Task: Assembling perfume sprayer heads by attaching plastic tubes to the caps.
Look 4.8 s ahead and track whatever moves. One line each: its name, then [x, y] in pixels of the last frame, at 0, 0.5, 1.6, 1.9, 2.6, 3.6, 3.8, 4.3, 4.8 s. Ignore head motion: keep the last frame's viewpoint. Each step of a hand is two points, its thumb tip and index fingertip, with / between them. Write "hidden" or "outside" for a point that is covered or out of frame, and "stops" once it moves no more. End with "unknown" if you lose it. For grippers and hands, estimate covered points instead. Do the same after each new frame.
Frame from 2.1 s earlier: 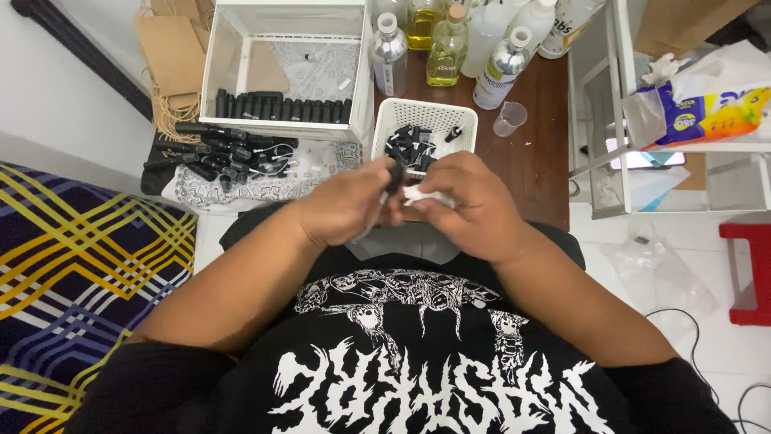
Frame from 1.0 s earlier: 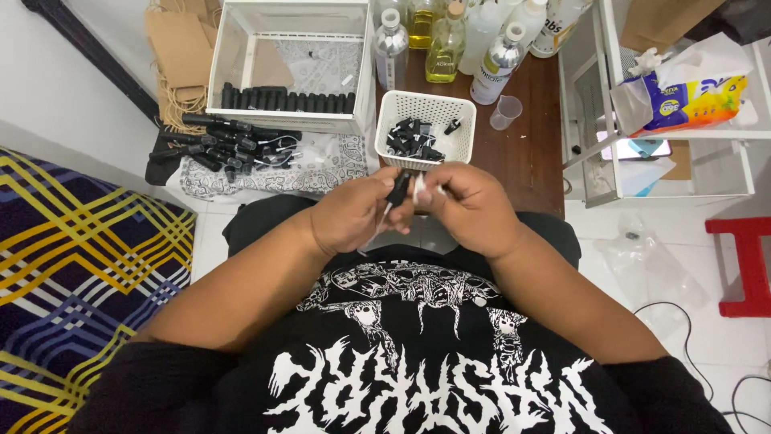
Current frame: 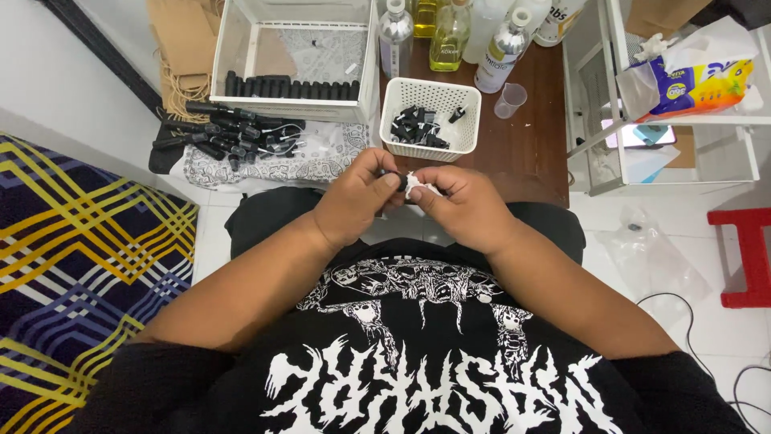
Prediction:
crumpled white tissue: [417, 187] [421, 197] [409, 180] [425, 162] [429, 154] hidden hidden [404, 194] [408, 176]
black sprayer head: [396, 182] [373, 176] hidden hidden [379, 173] [405, 181] [405, 181] [392, 187] [382, 194]
thin clear plastic tube: [401, 193] [395, 187] [417, 157] [409, 174] [384, 142] [417, 158] stops
left hand: [395, 179]/[394, 172] [368, 159]/[368, 162] [391, 191]/[395, 186] [395, 196]/[400, 189] [370, 163]/[378, 156] [394, 175]/[395, 186] stops
right hand: [412, 190]/[411, 184] [413, 202]/[419, 202] [401, 169]/[401, 174] [416, 147]/[418, 152] [427, 161]/[427, 145] [386, 191]/[389, 177] [389, 190]/[391, 179] [378, 211]/[379, 156] [414, 166]/[400, 159]

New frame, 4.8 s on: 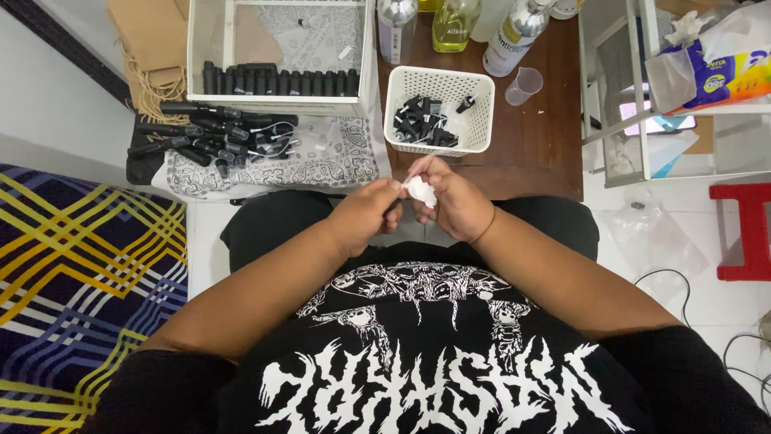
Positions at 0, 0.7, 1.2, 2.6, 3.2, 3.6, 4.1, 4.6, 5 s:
crumpled white tissue: [420, 190] [407, 186] [418, 181] [456, 122] [415, 180] [424, 189] [436, 195] [445, 202] [445, 207]
black sprayer head: [392, 207] hidden hidden [393, 174] [398, 184] [405, 197] [404, 203] [415, 205] [422, 211]
thin clear plastic tube: [423, 165] [416, 156] [442, 155] [425, 134] hidden hidden hidden hidden hidden
left hand: [399, 185]/[405, 195] [396, 173]/[402, 186] [407, 180]/[403, 189] [392, 181]/[392, 172] [400, 188]/[399, 180] [406, 187]/[410, 190] [416, 211]/[414, 195] [434, 216]/[423, 203] [422, 206]/[415, 211]
right hand: [427, 180]/[411, 170] [402, 189]/[398, 172] [418, 172]/[415, 169] [458, 131]/[458, 122] [421, 182]/[416, 172] [420, 196]/[415, 187] [426, 200]/[422, 193] [437, 206]/[434, 204] [434, 212]/[434, 210]

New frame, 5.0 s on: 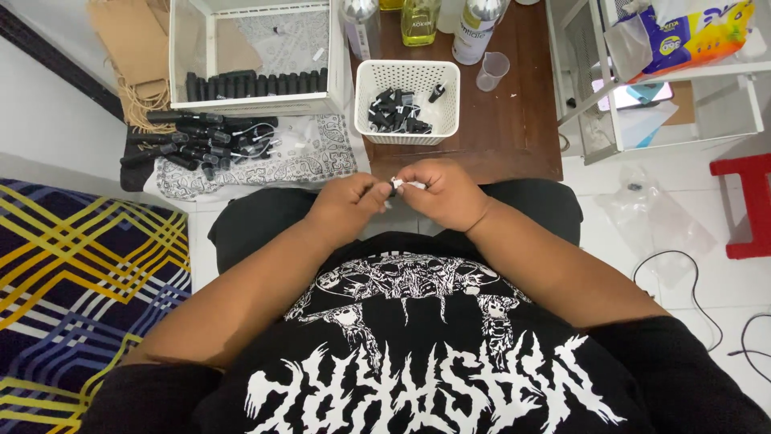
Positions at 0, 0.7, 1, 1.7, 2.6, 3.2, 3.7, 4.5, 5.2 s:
crumpled white tissue: [408, 184] [406, 185] [423, 173] [425, 176] [424, 178] [425, 149] [418, 190] [417, 228] [382, 238]
black sprayer head: [390, 192] [384, 185] [393, 166] hidden hidden hidden hidden hidden hidden
small clear plastic cap: hidden hidden hidden hidden [287, 139] [328, 132] [389, 186] [393, 228] [365, 231]
left hand: [389, 186]/[385, 193] [394, 188]/[391, 181] [396, 174]/[394, 162] [300, 159]/[296, 149] [294, 138]/[290, 132] [336, 131]/[324, 116] [398, 202]/[396, 177] [402, 233]/[404, 214] [360, 221]/[373, 218]
right hand: [398, 190]/[398, 188] [401, 185]/[400, 183] [419, 167]/[418, 165] [420, 172]/[421, 171] [421, 182]/[417, 175] [430, 146]/[417, 136] [409, 198]/[407, 188] [416, 231]/[415, 217] [383, 238]/[380, 230]

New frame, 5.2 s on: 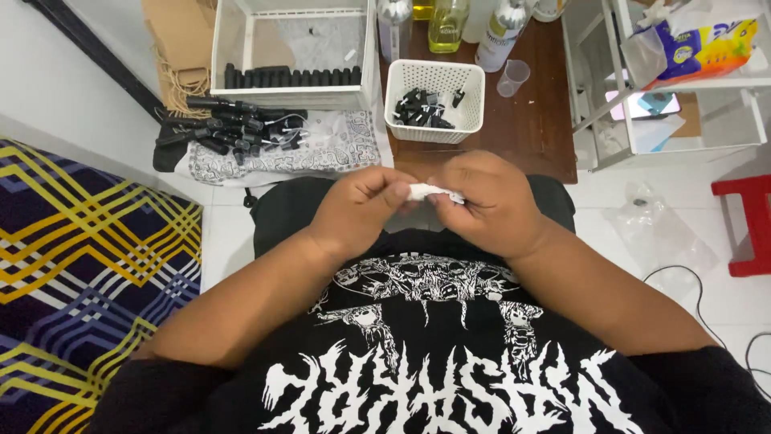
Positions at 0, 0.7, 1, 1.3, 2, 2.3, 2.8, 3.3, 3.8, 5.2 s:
crumpled white tissue: [431, 193] [393, 192] [390, 189] [406, 176] [431, 174] [436, 167] [432, 165] [427, 174] [439, 167] [452, 166]
small clear plastic cap: [411, 192] [377, 190] [370, 190] [390, 178] [421, 174] [423, 166] [421, 165] [419, 171] [426, 157] hidden
left hand: [408, 180]/[417, 181] [379, 191]/[384, 191] [380, 203]/[378, 173] [395, 184]/[392, 168] [431, 179]/[430, 164] [420, 159]/[422, 169] [419, 162]/[417, 175] [433, 179]/[423, 153] [429, 159]/[421, 153] [281, 157]/[275, 156]
right hand: [432, 192]/[430, 185] [395, 192]/[397, 194] [394, 192]/[398, 196] [407, 179]/[409, 181] [436, 173]/[436, 180] [433, 172]/[433, 167] [434, 166]/[435, 165] [432, 174]/[434, 176] [442, 166]/[442, 167] [456, 164]/[449, 156]

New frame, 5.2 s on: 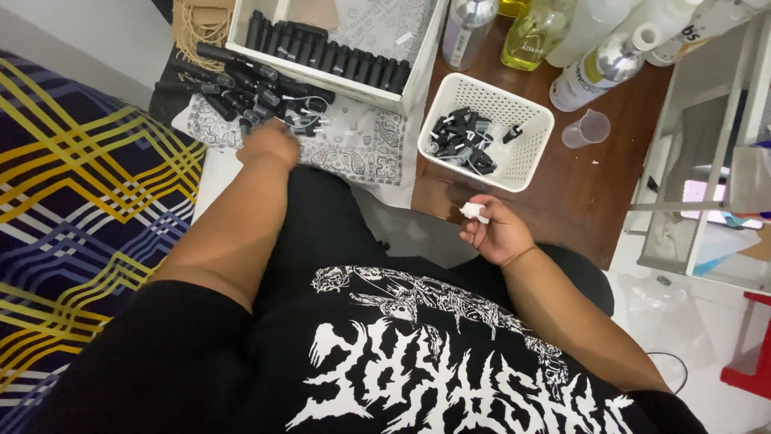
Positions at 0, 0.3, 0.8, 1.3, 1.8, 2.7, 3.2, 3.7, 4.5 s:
crumpled white tissue: [473, 212] [465, 209] [465, 221] [465, 223] [463, 220] [468, 186] [464, 218] [458, 247] [523, 228]
black sprayer head: [306, 125] [315, 129] [318, 139] [327, 147] hidden hidden hidden hidden hidden
black sprayer head with clear cap: hidden hidden hidden hidden hidden [390, 182] [429, 242] [419, 258] [405, 279]
thin clear plastic tube: hidden hidden hidden hidden hidden hidden [543, 215] [523, 239] [459, 228]
left hand: [290, 137]/[285, 131] [313, 139]/[306, 124] [322, 148]/[318, 134] [326, 155]/[324, 144] [332, 143]/[323, 144] [405, 148]/[409, 168] [453, 208]/[448, 225] [452, 234]/[447, 249] [423, 249]/[424, 258]
right hand: [478, 212]/[474, 200] [469, 207]/[463, 196] [462, 214]/[462, 210] [462, 218]/[463, 213] [461, 215]/[462, 210] [480, 189]/[469, 166] [467, 237]/[470, 201] [447, 243]/[444, 238] [537, 224]/[527, 223]

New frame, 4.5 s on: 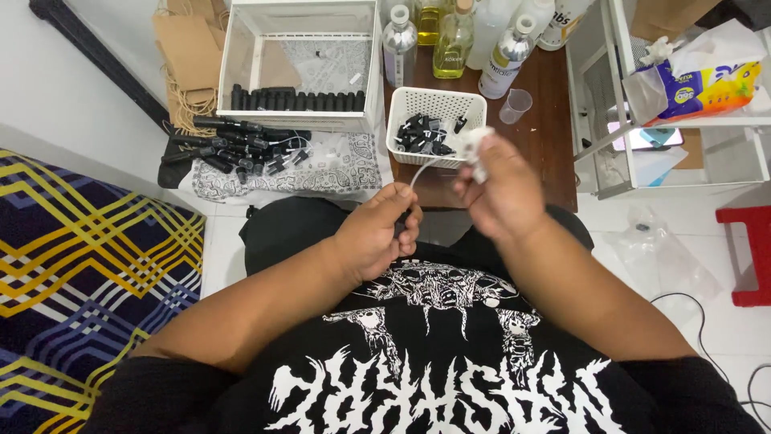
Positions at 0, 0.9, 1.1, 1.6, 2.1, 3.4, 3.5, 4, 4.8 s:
crumpled white tissue: [475, 147] [481, 151] [417, 194] [418, 189] [446, 135] [412, 186] [413, 190] [419, 192] [438, 225]
black sprayer head with clear cap: [402, 219] [392, 217] [395, 213] [397, 204] [394, 191] [395, 182] [398, 186] [405, 196] [410, 201]
thin clear plastic tube: [430, 164] [427, 160] [416, 160] [434, 155] [423, 137] hidden hidden hidden hidden
left hand: [409, 190]/[412, 198] [400, 191]/[400, 198] [403, 185]/[404, 190] [407, 180]/[410, 187] [395, 180]/[405, 177] [399, 178]/[396, 177] [397, 175]/[398, 181] [398, 185]/[396, 192] [409, 206]/[406, 190]
right hand: [484, 141]/[476, 142] [483, 136]/[478, 132] [408, 193]/[400, 178] [409, 171]/[408, 174] [440, 128]/[444, 131] [407, 186]/[400, 171] [406, 189]/[400, 176] [414, 195]/[407, 189] [428, 205]/[418, 207]

